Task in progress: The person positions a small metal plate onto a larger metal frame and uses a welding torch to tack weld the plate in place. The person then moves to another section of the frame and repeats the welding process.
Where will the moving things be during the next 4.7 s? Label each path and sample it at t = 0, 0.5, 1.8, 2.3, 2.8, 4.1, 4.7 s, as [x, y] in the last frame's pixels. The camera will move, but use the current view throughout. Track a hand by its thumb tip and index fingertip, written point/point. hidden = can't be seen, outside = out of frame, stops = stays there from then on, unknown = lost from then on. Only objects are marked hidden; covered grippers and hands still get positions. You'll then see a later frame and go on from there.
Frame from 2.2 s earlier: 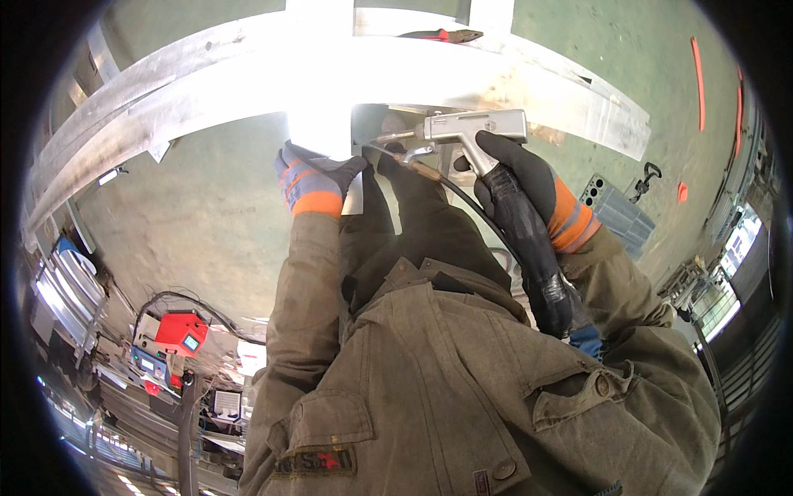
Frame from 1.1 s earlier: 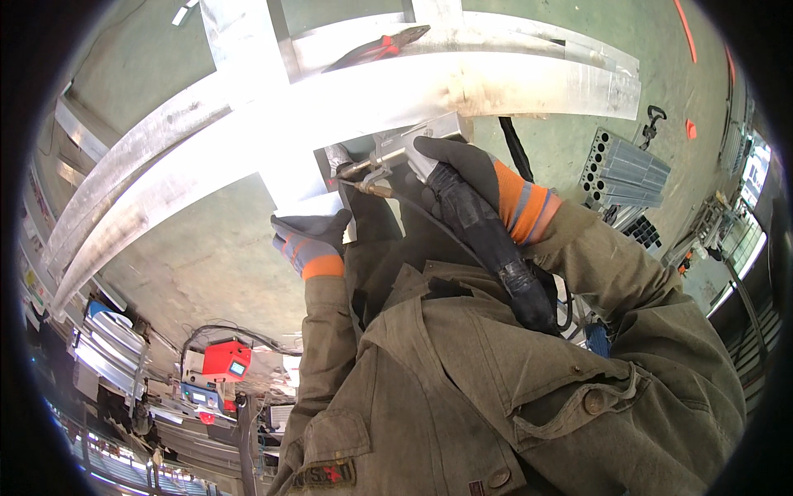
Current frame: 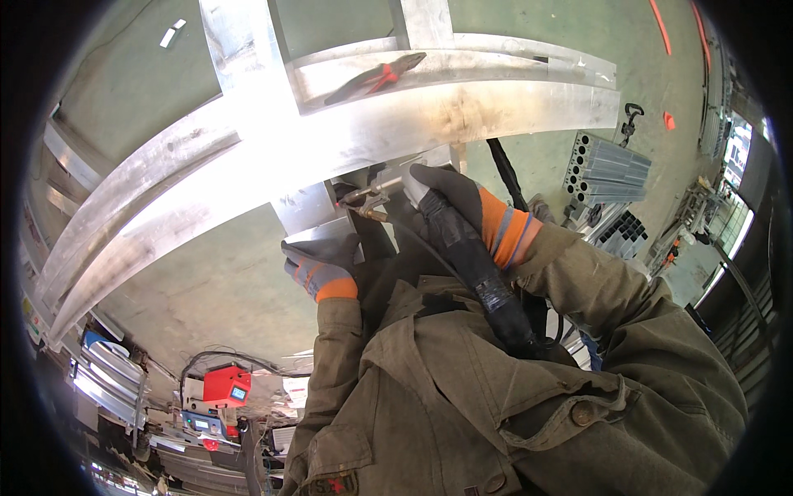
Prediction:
handheld welding torch with black cable: [416, 174] [414, 172] [425, 173] [428, 174] [435, 176] [471, 188] [454, 256]
left hand: [353, 239]/[285, 243] [356, 239]/[286, 243] [357, 239]/[287, 242] [346, 247]/[291, 242] [354, 238]/[287, 243] [347, 246]/[271, 248] [330, 247]/[328, 239]
right hand: [423, 211]/[408, 179] [419, 209]/[404, 182] [433, 213]/[419, 188] [432, 166]/[422, 187] [446, 171]/[431, 194] [490, 224]/[470, 208] [468, 327]/[441, 292]

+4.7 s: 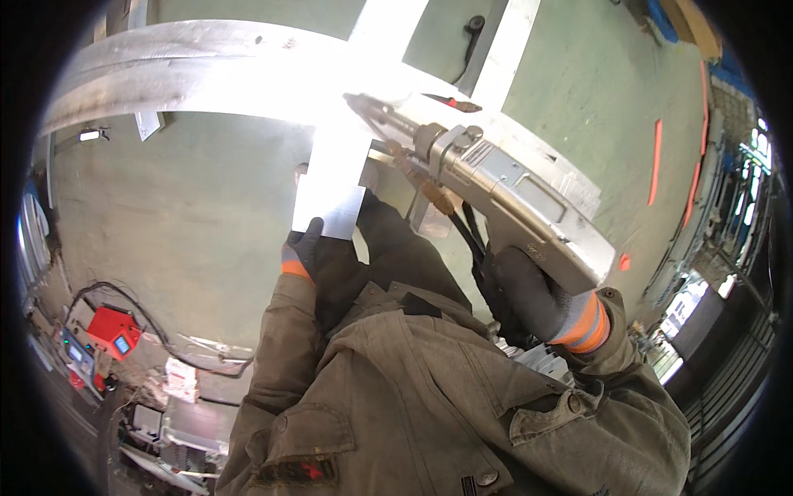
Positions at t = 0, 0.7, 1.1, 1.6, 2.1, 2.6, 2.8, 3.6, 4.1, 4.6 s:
handheld welding torch with black cable: [514, 205] [136, 128] hidden [408, 64] [620, 273] [653, 351] [670, 391] [653, 267] [650, 234] [748, 322]
left hand: [319, 221]/[314, 217] [355, 258]/[357, 238] [481, 338]/[492, 296] [498, 348]/[495, 327] [469, 351]/[494, 317] [408, 255]/[405, 223] [368, 235]/[367, 210] [304, 244]/[292, 230] [279, 251]/[276, 246] [415, 236]/[406, 209]
right hand: [496, 276]/[490, 233] [135, 187]/[161, 139] [126, 95]/[137, 56] [424, 123]/[414, 115] [599, 304]/[594, 289] [635, 350]/[640, 345] [662, 377]/[669, 373] [638, 274]/[647, 268] [653, 244]/[661, 230] [739, 287]/[755, 283]

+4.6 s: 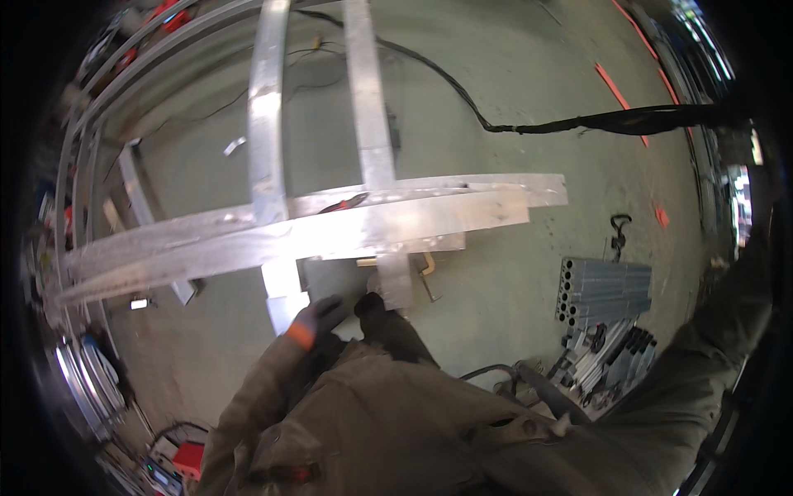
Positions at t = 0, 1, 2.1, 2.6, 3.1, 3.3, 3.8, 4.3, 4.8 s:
handheld welding torch with black cable: [739, 139] [194, 285] [217, 274] [224, 272] [228, 273] [225, 274] stops
small square metal plate: [287, 310] [287, 310] [287, 310] [313, 315] [314, 315] [319, 314] [319, 315] stops
left hand: [345, 313]/[342, 296] [242, 398]/[232, 373] [302, 354]/[320, 349] [320, 335]/[326, 331] stops
right hand: [693, 120]/[701, 89] [209, 301]/[202, 294] [211, 283]/[232, 292] [217, 282]/[240, 288] [220, 282]/[244, 289] [218, 282]/[241, 291] [218, 284]/[240, 290] [219, 283]/[236, 290] [214, 285]/[231, 290]

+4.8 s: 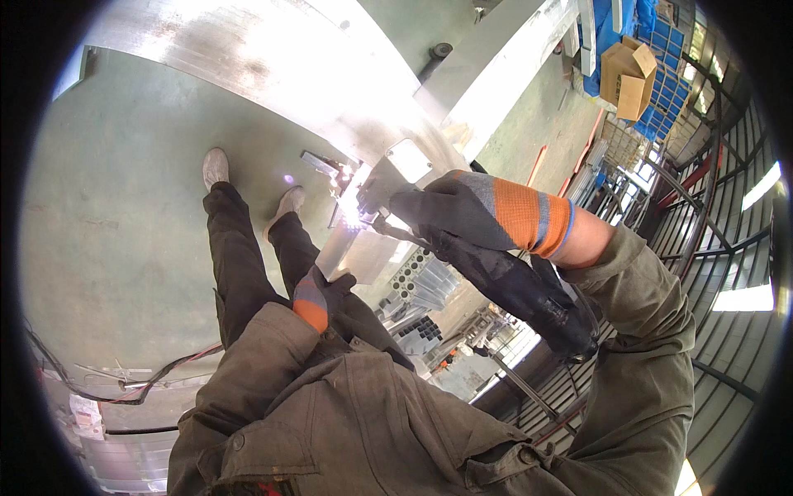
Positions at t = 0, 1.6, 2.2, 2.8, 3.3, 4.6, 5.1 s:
handheld welding torch with black cable: [394, 177] [454, 193] [565, 251] [567, 292] [550, 326] [526, 396] [547, 383]
small square metal plate: [356, 255] [356, 250] [364, 252] [376, 261] [399, 281] [373, 264] [386, 282]
left hand: [353, 277]/[342, 266] [346, 278]/[334, 267] [342, 261]/[318, 249] [327, 241]/[308, 234] [324, 237]/[308, 215] [308, 204]/[298, 199] [266, 290]/[246, 280]
right hand: [394, 201]/[433, 239] [483, 242]/[454, 228] [579, 294]/[569, 270] [555, 321]/[558, 311] [536, 353]/[542, 337] [536, 414]/[541, 396] [548, 389]/[555, 376]

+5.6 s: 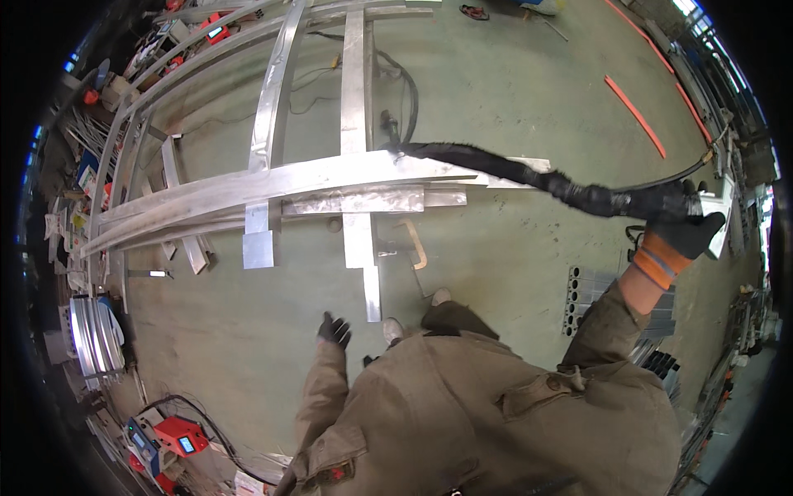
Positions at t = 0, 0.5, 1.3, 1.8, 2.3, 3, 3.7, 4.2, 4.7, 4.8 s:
handheld welding torch with black cable: [709, 221] [700, 150] [660, 64] [647, 37] [635, 20] [639, 49] [628, 44] [607, 35] [590, 60] [590, 65]
large curved aluminium frame: [260, 155] [260, 155] [279, 93] [270, 108] [275, 98] [277, 94] stops
left hand: [326, 310]/[334, 316] [446, 200]/[447, 210] [453, 229]/[457, 230] [436, 233]/[443, 236] [436, 222]/[433, 236] [411, 254]/[416, 266] [450, 252]/[456, 267] [543, 213]/[544, 226] [524, 218]/[525, 231] [505, 235]/[511, 247]
right hand: [709, 213]/[698, 189] [700, 142]/[688, 126] [644, 60]/[637, 62] [639, 38]/[619, 35] [624, 22]/[614, 28] [635, 51]/[621, 49] [627, 44]/[615, 43] [606, 36]/[598, 37] [594, 67]/[585, 69] [595, 74]/[585, 76]

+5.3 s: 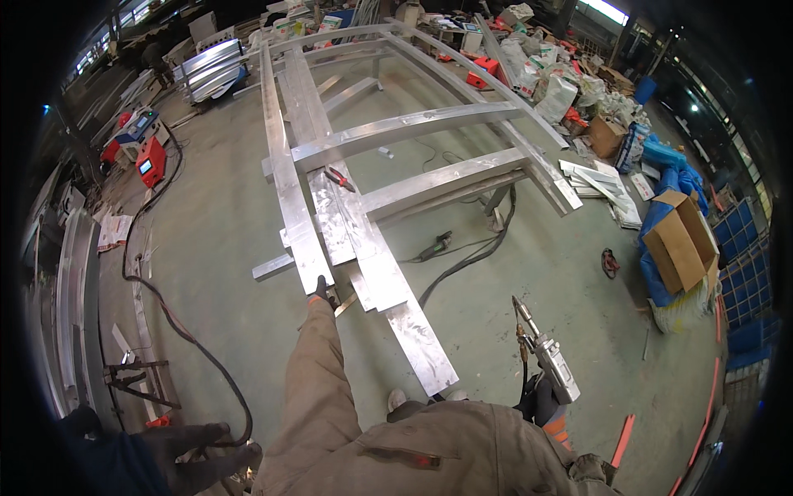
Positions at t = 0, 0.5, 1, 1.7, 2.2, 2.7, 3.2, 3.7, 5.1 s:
handheld welding torch with black cable: [554, 368] [553, 370] [559, 375] [641, 296] [641, 273] [619, 227] [574, 180] [526, 165] [501, 150]
left hand: [321, 275]/[323, 287] [319, 280]/[326, 288] [331, 298]/[334, 310] [438, 399]/[414, 399] [518, 349]/[511, 329] [520, 291]/[520, 283] [537, 238]/[520, 228] [528, 237]/[511, 233] unknown
right hand: [541, 380]/[533, 387] [540, 383]/[535, 387] [544, 386]/[538, 390] [640, 298]/[625, 295] [642, 276]/[627, 273] [605, 231]/[603, 231] [571, 182]/[567, 187] [523, 166]/[519, 171] [501, 157]/[503, 158]

